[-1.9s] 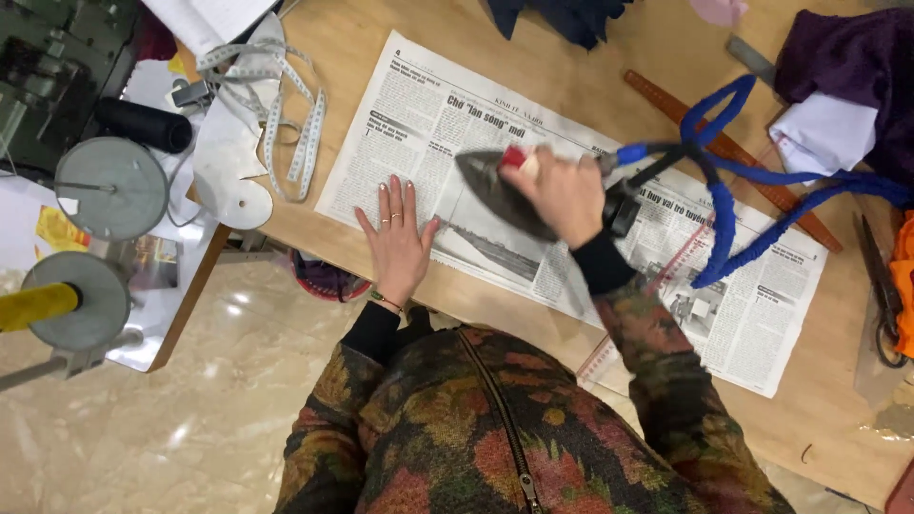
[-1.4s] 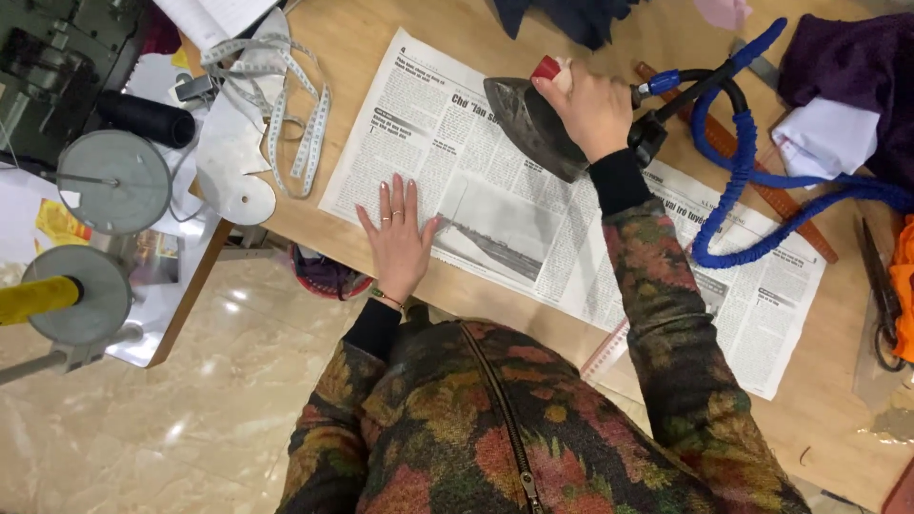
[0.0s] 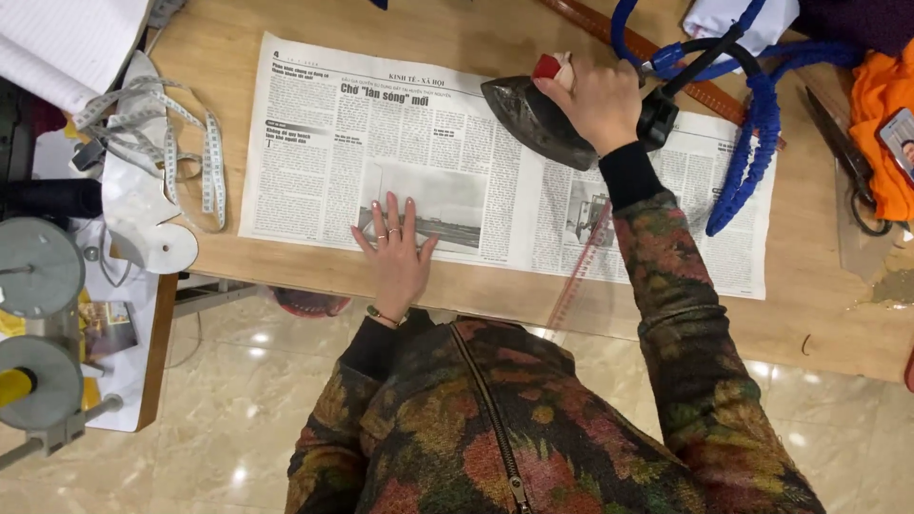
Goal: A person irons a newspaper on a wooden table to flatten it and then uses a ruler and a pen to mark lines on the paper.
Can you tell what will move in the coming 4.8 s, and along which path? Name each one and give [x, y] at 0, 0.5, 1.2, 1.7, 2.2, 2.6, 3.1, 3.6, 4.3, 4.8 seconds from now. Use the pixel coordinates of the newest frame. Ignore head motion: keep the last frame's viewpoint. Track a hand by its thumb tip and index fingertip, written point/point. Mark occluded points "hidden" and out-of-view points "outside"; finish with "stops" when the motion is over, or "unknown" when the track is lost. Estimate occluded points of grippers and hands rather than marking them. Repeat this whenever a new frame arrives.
steam iron with red handle: [564, 117] [568, 141] [568, 141] [568, 141] [568, 141] [568, 141] [541, 197] [487, 148] [540, 232] [623, 175]
clear plastic ruler with red markings: [594, 240] [603, 234] [646, 297] [903, 233] [783, 10] [806, 41] stops
left hand: [438, 236]/[410, 198] [487, 245]/[470, 202] [535, 289]/[550, 248] [558, 284]/[565, 238] [551, 292]/[541, 255] [492, 269]/[469, 241] [412, 245]/[375, 232] [410, 246]/[375, 234] [445, 234]/[402, 214] [549, 238]/[534, 197]
right hand: [537, 81]/[577, 68] [590, 247]/[629, 225] [646, 415]/[684, 420] [866, 395]/[879, 391] [829, 68]/[880, 16] [588, 165]/[595, 109] [508, 199]/[538, 171] [448, 131]/[488, 118] [508, 234]/[538, 214] [599, 153]/[633, 152]

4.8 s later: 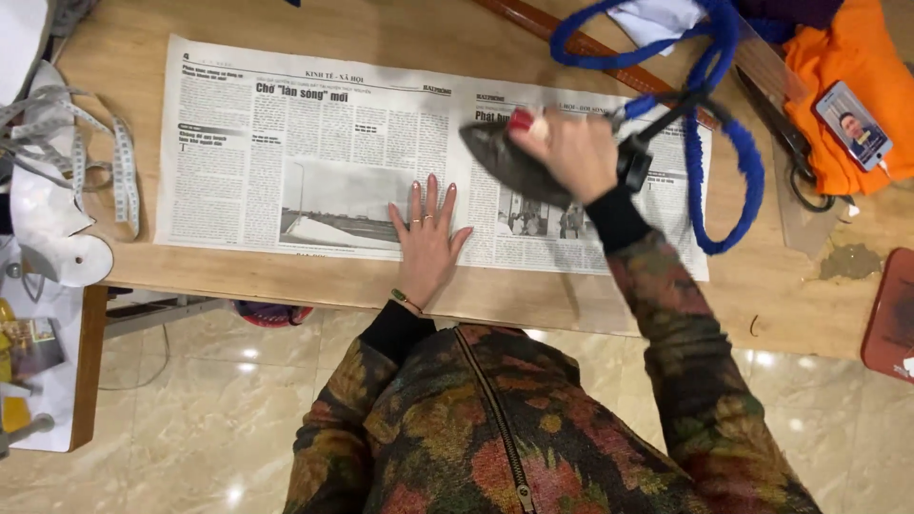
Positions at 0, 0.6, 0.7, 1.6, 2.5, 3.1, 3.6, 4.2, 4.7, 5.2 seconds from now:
steam iron with red handle: [543, 158] [572, 155] [573, 190] [644, 218] [577, 137] [548, 148] [553, 148] stops
left hand: [474, 228]/[455, 186] [475, 231]/[456, 188] [476, 231]/[457, 189] [525, 247]/[508, 204] [373, 259]/[323, 241] [397, 359]/[398, 339] [400, 378]/[409, 357] [406, 378]/[402, 371] [420, 353]/[415, 336] [375, 355]/[410, 341]
right hand: [510, 137]/[549, 135] [545, 143]/[583, 143] [550, 188]/[580, 166] [628, 217]/[661, 199] [557, 117]/[581, 91] [531, 133]/[565, 120] [535, 133]/[572, 122] [535, 137]/[563, 111] [568, 342]/[548, 346] [584, 365]/[565, 362]

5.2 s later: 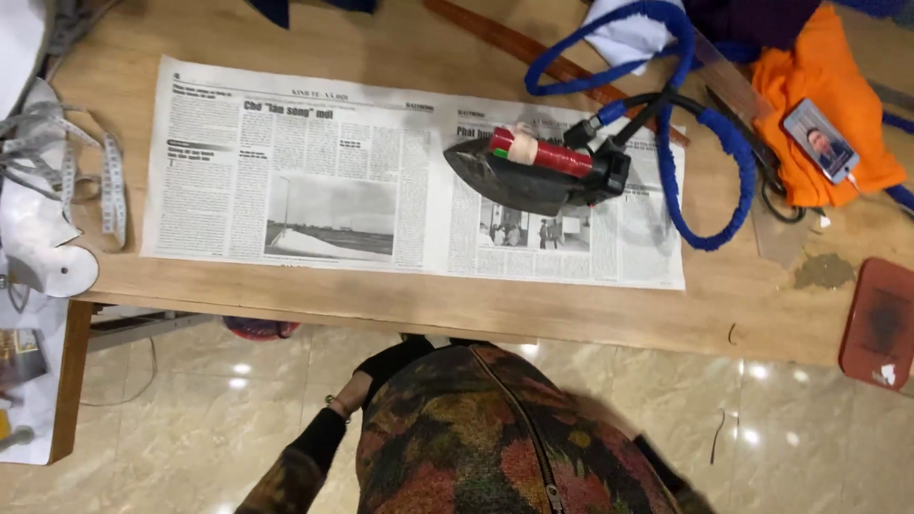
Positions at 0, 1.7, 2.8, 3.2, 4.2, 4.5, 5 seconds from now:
steam iron with red handle: [534, 168] [455, 222] [508, 238] [578, 163] [638, 248] [634, 246] [588, 178]
small folded banknote: hidden hidden [386, 307] [359, 388] hidden hidden hidden
left hand: [364, 372]/[399, 358] outside [383, 339]/[383, 314] [355, 421]/[352, 393] [357, 390]/[356, 376] [364, 389]/[363, 375] unknown
right hand: [569, 380]/[551, 377] [414, 230]/[436, 195] [465, 244]/[500, 214] [549, 140]/[576, 124] [613, 246]/[645, 235] [612, 239]/[643, 227] [565, 143]/[598, 131]

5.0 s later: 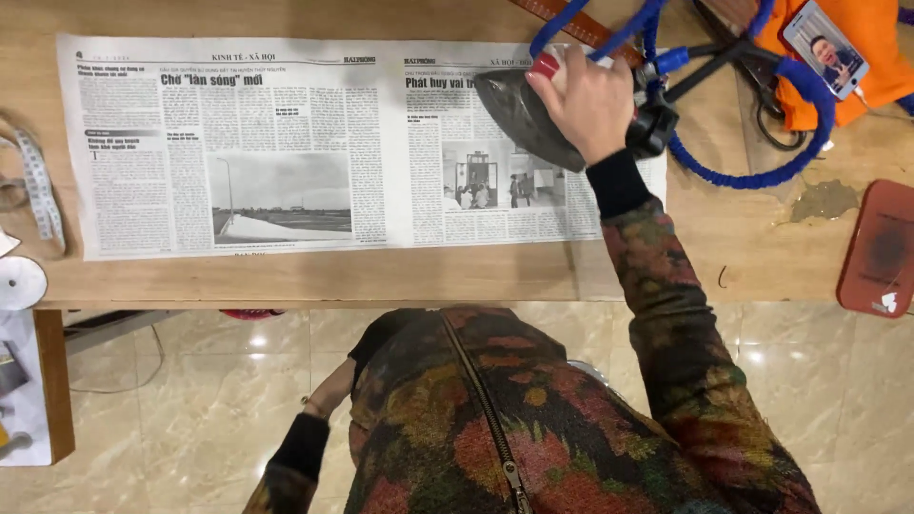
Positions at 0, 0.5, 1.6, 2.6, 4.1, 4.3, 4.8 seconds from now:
steam iron with red handle: [560, 111] [552, 153] [636, 225] [627, 185] [661, 74] [657, 67] [597, 107]
brown wooden curved ruler: [578, 23] [578, 23] [578, 23] [578, 23] outside outside outside
right hand: [528, 73]/[566, 53] [519, 148]/[547, 111] [600, 237]/[633, 214] [590, 201]/[624, 181] [632, 58]/[664, 47] [622, 45]/[668, 27] [558, 90]/[596, 67]

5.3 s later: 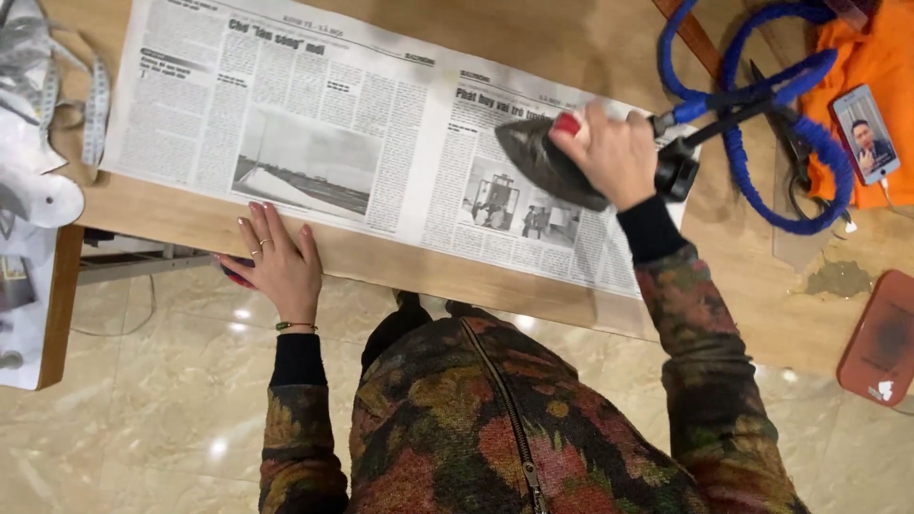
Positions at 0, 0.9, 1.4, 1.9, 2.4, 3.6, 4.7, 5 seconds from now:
steam iron with red handle: [583, 161] [567, 215] [738, 258] [784, 258] [628, 184] [534, 166] [442, 72] [419, 114]
folded newspaper sheet: [407, 137] [408, 144] outside [367, 130] [399, 121] [390, 137] [384, 132] [384, 132]
left hand: [305, 225]/[269, 203] [250, 176]/[246, 179] [116, 95]/[166, 71] [488, 244]/[519, 246] [532, 285]/[542, 244] [229, 179]/[211, 184] [339, 193]/[301, 154] [318, 198]/[293, 168]
right hand: [553, 133]/[593, 109] [540, 214]/[570, 177] [736, 230]/[782, 214] [784, 225]/[835, 220] [606, 181]/[636, 149] [497, 179]/[530, 148] [392, 23]/[434, 11] [366, 83]/[406, 65]

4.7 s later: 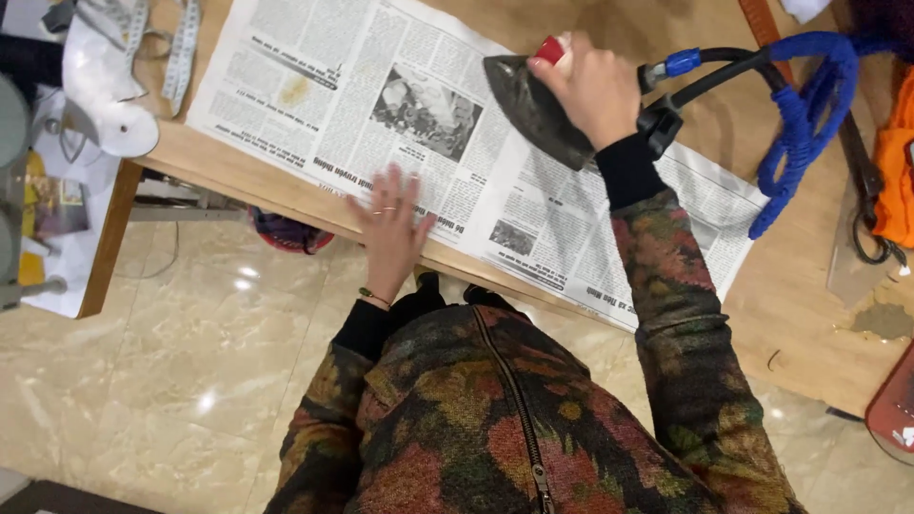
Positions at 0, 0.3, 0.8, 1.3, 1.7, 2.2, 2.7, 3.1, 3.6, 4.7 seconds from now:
steam iron with red handle: [567, 111] [541, 151] [543, 213] [633, 160] [650, 276] [728, 233] [721, 223] [711, 234] [715, 272] [718, 266]
left hand: [439, 211]/[414, 171] [416, 213]/[399, 181] [440, 215]/[437, 197] [475, 233]/[471, 213] [551, 250]/[551, 226] [590, 286]/[596, 248] [585, 303]/[598, 268] [593, 208]/[599, 195] [640, 142]/[647, 135] [658, 140]/[657, 137]
right hand: [531, 59]/[571, 52] [499, 116]/[536, 100] [499, 210]/[532, 183] [602, 127]/[637, 108] [612, 277]/[646, 250] [707, 215]/[741, 189] [701, 195]/[727, 177] [684, 218]/[712, 190] [679, 273]/[716, 252] [679, 267]/[717, 245]

